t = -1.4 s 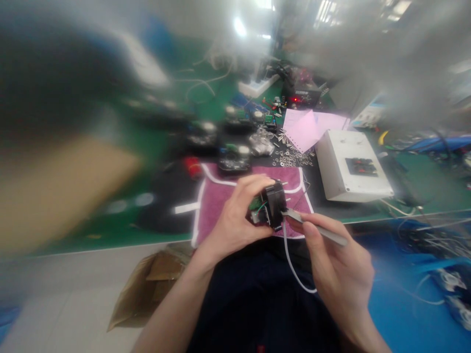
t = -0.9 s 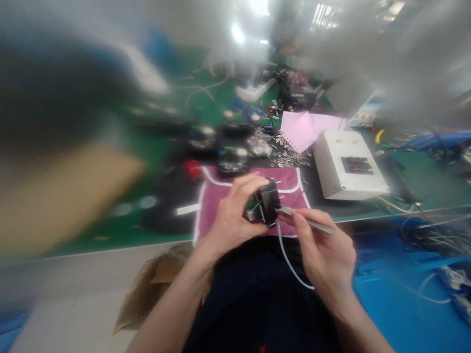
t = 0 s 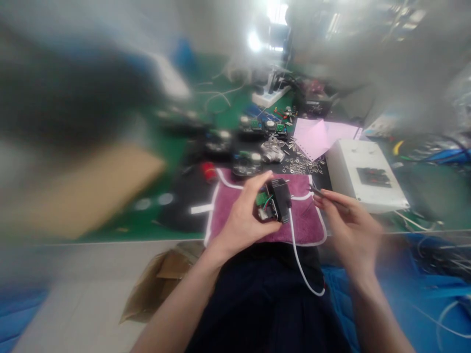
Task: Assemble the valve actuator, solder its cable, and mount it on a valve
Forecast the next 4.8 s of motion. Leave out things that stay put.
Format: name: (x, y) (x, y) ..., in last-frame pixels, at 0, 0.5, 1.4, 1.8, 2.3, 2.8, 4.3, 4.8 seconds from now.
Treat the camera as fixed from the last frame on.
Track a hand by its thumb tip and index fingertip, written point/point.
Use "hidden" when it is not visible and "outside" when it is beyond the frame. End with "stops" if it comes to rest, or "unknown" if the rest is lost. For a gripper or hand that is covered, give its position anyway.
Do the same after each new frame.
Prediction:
black valve actuator with white cable: (275, 201) (279, 207) (277, 198) (290, 190) (280, 190) (282, 192) (279, 194) (279, 194)
metal tweezers: (329, 199) (313, 192) (310, 187) stops
left hand: (275, 219)/(274, 177) (260, 208)/(305, 204) (273, 220)/(254, 185) (280, 214)/(272, 177) (269, 213)/(265, 185) (269, 214)/(262, 189) (127, 195)/(127, 189) (273, 276)/(271, 267)
right hand: (325, 202)/(325, 193) (308, 200)/(305, 192) (304, 208)/(302, 208) (314, 205)/(314, 201) (293, 206)/(288, 196) (304, 204)/(304, 203) unknown

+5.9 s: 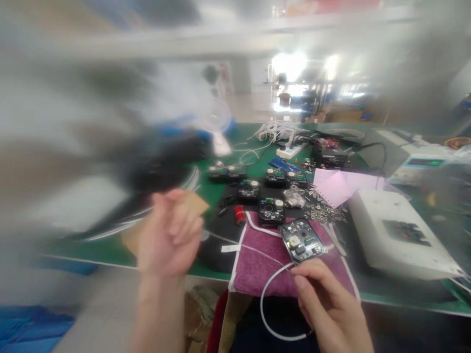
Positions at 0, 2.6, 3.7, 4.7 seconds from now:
thin solder wire: (221, 238) (258, 259) (263, 260) (266, 261)
left hand: (165, 196)/(184, 195) (253, 258)/(256, 261) (259, 261)/(262, 261) (261, 263)/(264, 262)

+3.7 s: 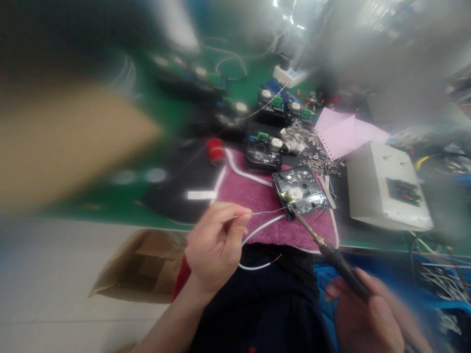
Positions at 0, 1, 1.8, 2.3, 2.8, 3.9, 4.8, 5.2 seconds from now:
thin solder wire: (249, 214) (252, 215) (257, 214) (259, 214) (256, 204) (263, 203) (265, 198) (265, 197)
black-handled soldering iron: (342, 267) (344, 269) (343, 268) (351, 273) (347, 261) stops
left hand: (243, 215)/(247, 215) (246, 217)/(250, 217) (251, 217)/(255, 216) (250, 217)/(255, 215) (249, 207)/(251, 205) (257, 208)/(260, 205) (259, 200)/(261, 198) (259, 200)/(262, 198)
right hand: (369, 300)/(357, 274) (372, 303)/(361, 279) (370, 304)/(358, 278) (381, 310)/(369, 283) (376, 298)/(368, 272) (371, 297)/(371, 272) (375, 298)/(374, 272) (373, 300)/(365, 272)

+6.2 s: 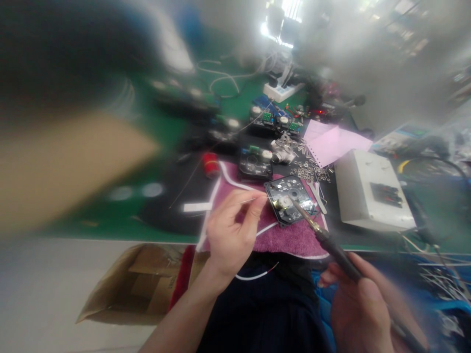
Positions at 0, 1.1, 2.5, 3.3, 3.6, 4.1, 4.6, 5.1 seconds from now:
thin solder wire: (266, 198) (261, 202) (271, 205) (292, 210) (293, 210) (294, 210) stops
black-handled soldering iron: (339, 255) (345, 263) (378, 252) (363, 257) (364, 252) stops
left hand: (261, 202)/(264, 198) (257, 206)/(258, 202) (266, 211)/(270, 204) (285, 213)/(290, 208) (285, 214)/(290, 207) (286, 214)/(293, 206) (288, 214)/(295, 207) (289, 214)/(297, 206)
right hand: (362, 283)/(357, 257) (371, 293)/(361, 267) (418, 300)/(403, 276) (386, 276)/(372, 256) (389, 268)/(373, 250) (387, 263)/(370, 247) stops

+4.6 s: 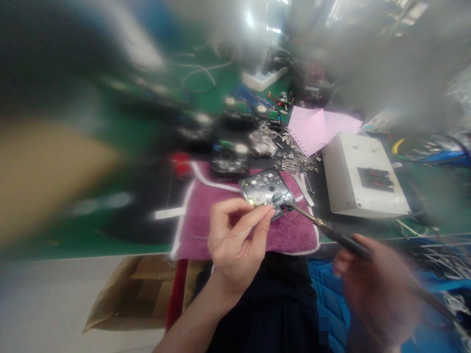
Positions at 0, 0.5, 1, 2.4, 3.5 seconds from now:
left hand: (265, 213)/(269, 205) (266, 213)/(271, 204) (268, 211)/(274, 203) (273, 212)/(279, 202) (274, 211)/(278, 201)

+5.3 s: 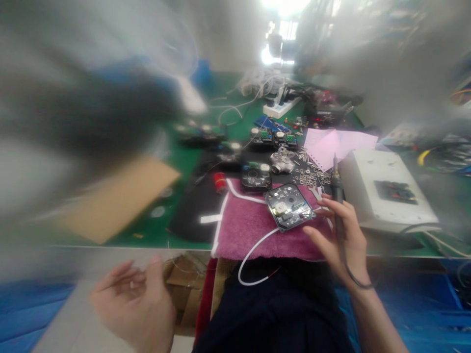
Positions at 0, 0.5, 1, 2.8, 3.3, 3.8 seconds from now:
black-handled soldering iron: (338, 203) (333, 202) (345, 204) (351, 208) (350, 208) (345, 200)
left hand: (170, 254)/(138, 261) (289, 237)/(265, 194) (282, 234)/(279, 187) (222, 194)/(222, 188) (219, 202)/(219, 194) (219, 200)/(225, 196)
right hand: (305, 230)/(325, 203) (305, 227)/(322, 201) (320, 226)/(330, 210) (343, 221)/(338, 217) (342, 221)/(336, 217) (329, 221)/(327, 214)

